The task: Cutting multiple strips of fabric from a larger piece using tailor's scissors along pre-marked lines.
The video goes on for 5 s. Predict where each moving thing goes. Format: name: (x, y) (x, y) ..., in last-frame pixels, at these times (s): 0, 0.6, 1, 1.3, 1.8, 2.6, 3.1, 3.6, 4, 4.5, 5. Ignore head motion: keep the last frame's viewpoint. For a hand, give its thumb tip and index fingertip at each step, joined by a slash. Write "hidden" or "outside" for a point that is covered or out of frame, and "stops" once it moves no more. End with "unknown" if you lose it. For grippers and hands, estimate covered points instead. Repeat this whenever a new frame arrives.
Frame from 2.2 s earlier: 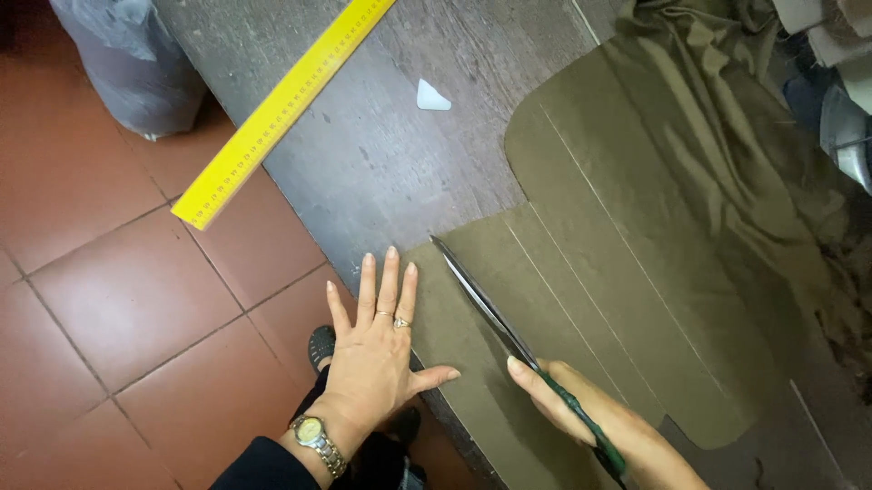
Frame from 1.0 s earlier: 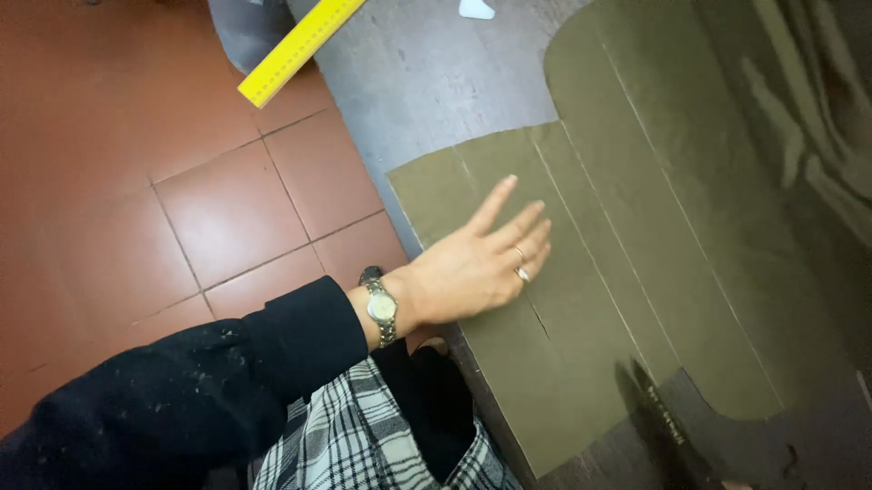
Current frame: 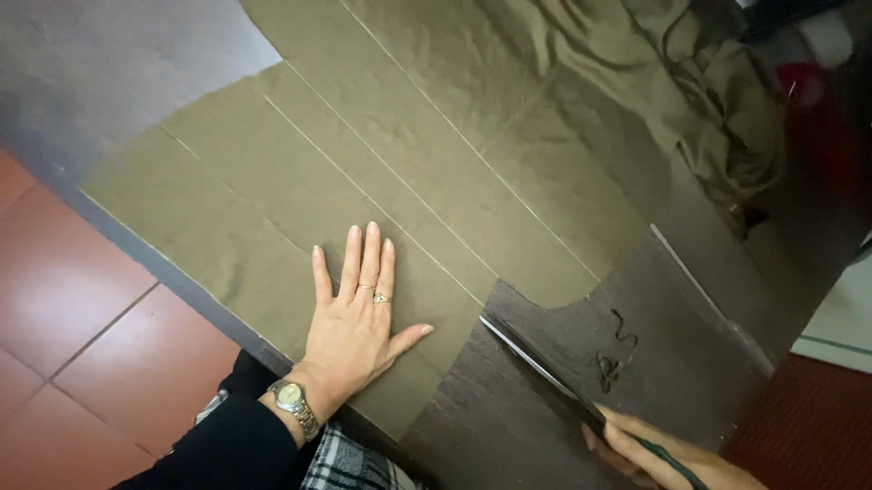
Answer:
green-handled tailor's scissors: (586, 406) (571, 374) (575, 371) (579, 369) (580, 367) (581, 367) (573, 376) stops
right hand: (612, 426)/(597, 411) (582, 395)/(569, 372) (582, 391)/(564, 407) (589, 392)/(569, 402) (591, 392)/(575, 405) (591, 392)/(578, 406) (590, 405)/(569, 378) (578, 397)/(572, 416) (571, 395)/(560, 371) (580, 404)/(569, 361) outside/(573, 397)

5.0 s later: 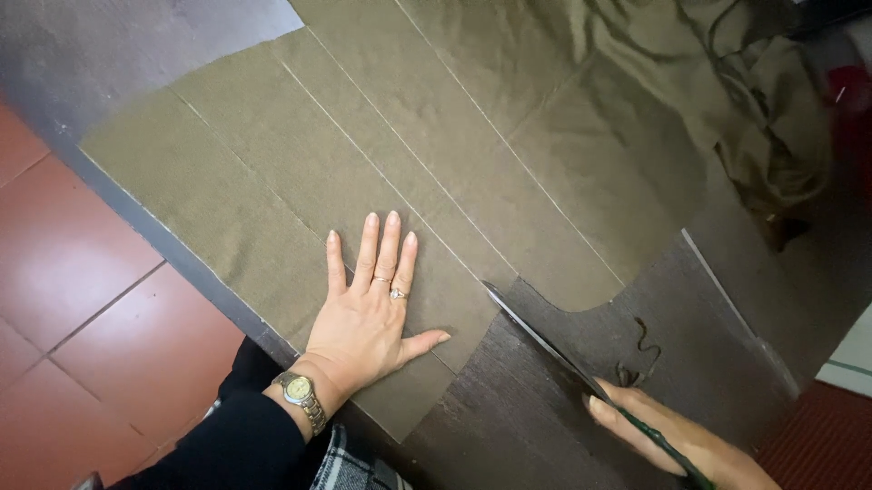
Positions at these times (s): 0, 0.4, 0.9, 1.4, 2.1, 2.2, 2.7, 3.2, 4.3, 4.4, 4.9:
green-handled tailor's scissors: (591, 384) (566, 361) (570, 367) (542, 338) (550, 344) (544, 339) (519, 310) (504, 291) (464, 259) (464, 258) (460, 246)
left hand: (451, 338)/(415, 234) (451, 339)/(416, 235) (450, 341)/(415, 235) (453, 341)/(412, 237) (448, 336)/(406, 229) (422, 301)/(374, 194) (384, 266)/(331, 155) (384, 269)/(331, 156) (342, 221)/(286, 107) stops
right hand: outside/(591, 406) (559, 373)/(566, 349) (571, 392)/(557, 357) (530, 350)/(535, 373) (543, 361)/(550, 334) (537, 351)/(537, 328) (510, 322)/(512, 353) (504, 356)/(487, 305) (451, 289)/(473, 294) (446, 264)/(476, 300) (485, 332)/(452, 272)

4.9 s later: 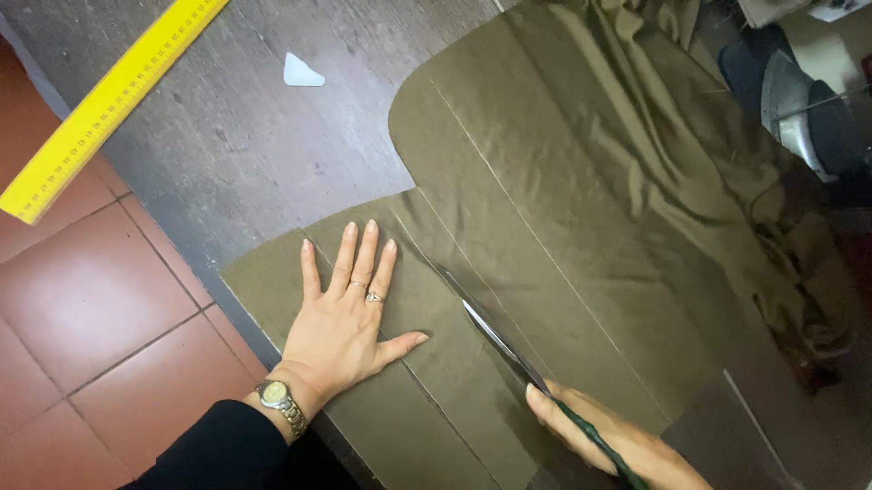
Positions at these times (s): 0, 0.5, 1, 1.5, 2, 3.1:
green-handled tailor's scissors: (538, 381) (527, 370) (515, 357) (494, 338) (488, 337) (498, 352)
left hand: (426, 339)/(394, 242) (427, 338)/(389, 240) (427, 339)/(386, 242) (425, 342)/(380, 241) stops
right hand: (568, 477)/(527, 402) (515, 388)/(533, 417) (522, 416)/(501, 359) (502, 397)/(481, 345) (478, 389)/(489, 357) (480, 360)/(516, 387)

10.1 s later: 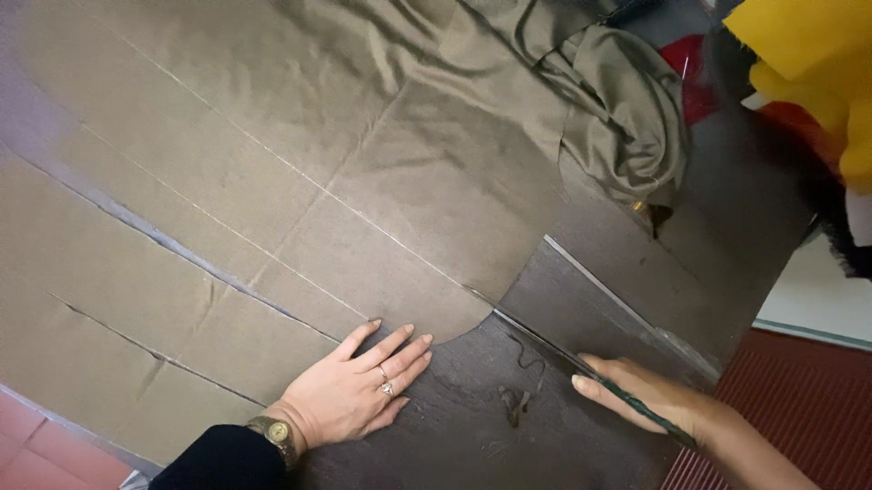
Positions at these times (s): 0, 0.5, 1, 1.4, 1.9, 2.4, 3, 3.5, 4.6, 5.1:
green-handled tailor's scissors: (580, 366) (582, 370) (550, 351) (551, 351) (515, 327) (500, 314) (490, 305) (463, 288) (439, 265) (411, 247)
left hand: (407, 405)/(431, 357) (407, 404)/(429, 356) (408, 403)/(430, 358) (407, 406)/(430, 358) (411, 405)/(430, 357) (410, 409)/(431, 359) (410, 407)/(429, 361) (366, 387)/(390, 347) (218, 314)/(228, 251) (219, 316)/(228, 251)
right hand: (575, 381)/(567, 394) (577, 386)/(557, 401) (540, 363)/(535, 383) (544, 364)/(559, 385) (504, 339)/(515, 361) (489, 327)/(510, 352) (478, 319)/(509, 334) (450, 298)/(461, 326) (425, 276)/(455, 294) (396, 258)/(435, 275)

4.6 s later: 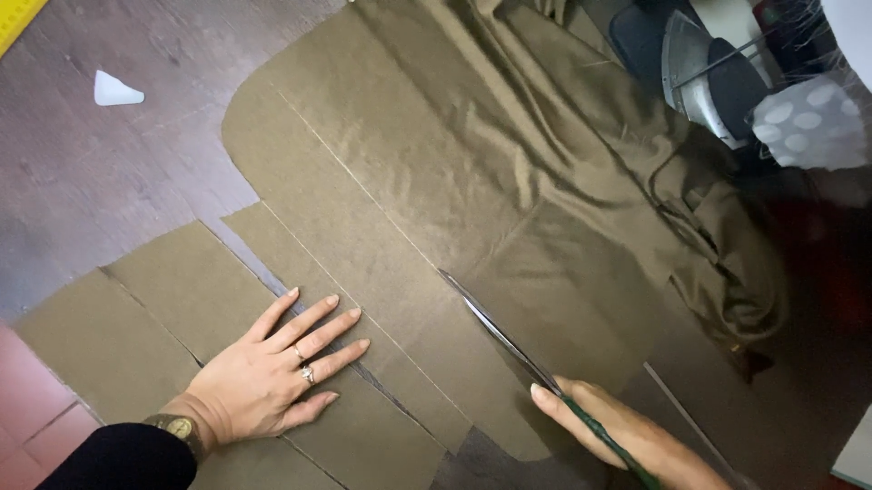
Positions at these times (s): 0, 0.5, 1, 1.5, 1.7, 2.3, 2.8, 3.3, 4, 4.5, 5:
green-handled tailor's scissors: (548, 381) (530, 362) (513, 352) (490, 329) (476, 325) (472, 302) (463, 287) (448, 275) (442, 267) (423, 241) (419, 235)
left hand: (338, 399)/(368, 342) (337, 400)/(366, 342) (338, 400)/(367, 342) (337, 406)/(364, 349) (338, 405)/(365, 348) (339, 405)/(365, 348) (342, 402)/(368, 346) (340, 403)/(366, 348) (339, 378)/(353, 319) (301, 212)/(262, 132) (299, 210)/(259, 133)
right hand: (534, 391)/(561, 414) (516, 372)/(551, 396) (557, 483)/(505, 362) (500, 384)/(472, 333) (514, 460)/(468, 337) (457, 304)/(496, 342) (449, 289)/(483, 328) (426, 277)/(469, 310) (425, 274)/(464, 312) (406, 242)/(441, 282) (404, 242)/(439, 281)

